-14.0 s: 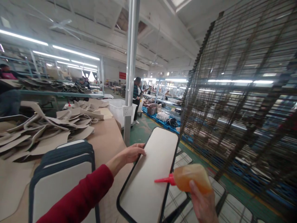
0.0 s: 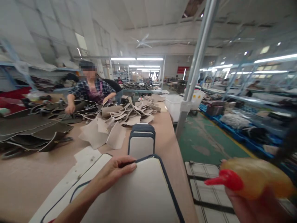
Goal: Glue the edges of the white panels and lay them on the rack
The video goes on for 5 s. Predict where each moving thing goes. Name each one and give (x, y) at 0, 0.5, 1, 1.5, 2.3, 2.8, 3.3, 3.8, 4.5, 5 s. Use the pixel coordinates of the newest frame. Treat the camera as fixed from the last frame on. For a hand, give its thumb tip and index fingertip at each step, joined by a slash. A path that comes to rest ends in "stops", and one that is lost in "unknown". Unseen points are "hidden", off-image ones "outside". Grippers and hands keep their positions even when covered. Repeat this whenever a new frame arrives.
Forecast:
white panel with dark blue trim: (128, 198) outside outside outside outside outside outside outside outside outside
left hand: (138, 166)/(138, 171) outside outside outside outside (284, 211)/(269, 212) (277, 210)/(254, 202) (255, 206)/(234, 200) (239, 202)/(227, 199) (232, 197)/(220, 193)

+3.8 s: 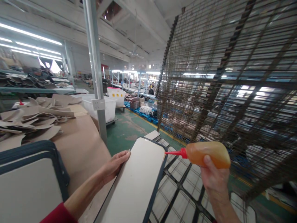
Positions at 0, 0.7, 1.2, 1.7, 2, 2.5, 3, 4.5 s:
glue squeeze bottle with red nozzle: (206, 155) (197, 159) (191, 162) (187, 165) (187, 167) (189, 172) (193, 175) hidden
white panel with dark blue trim: (134, 185) (128, 191) (123, 197) (118, 204) (119, 205) (124, 200) (130, 190) (131, 171)
left hand: (133, 154)/(130, 159) (130, 158)/(128, 161) (127, 158)/(125, 161) (127, 155)/(125, 159) (129, 153)/(126, 156) (132, 147)/(130, 151) (132, 141)/(133, 144) (127, 136)/(131, 137)
right hand: (205, 155)/(211, 151) (194, 159)/(200, 154) (189, 163)/(192, 156) (185, 166)/(188, 157) (186, 169)/(189, 160) (185, 174)/(188, 165) (190, 178)/(195, 167) unknown

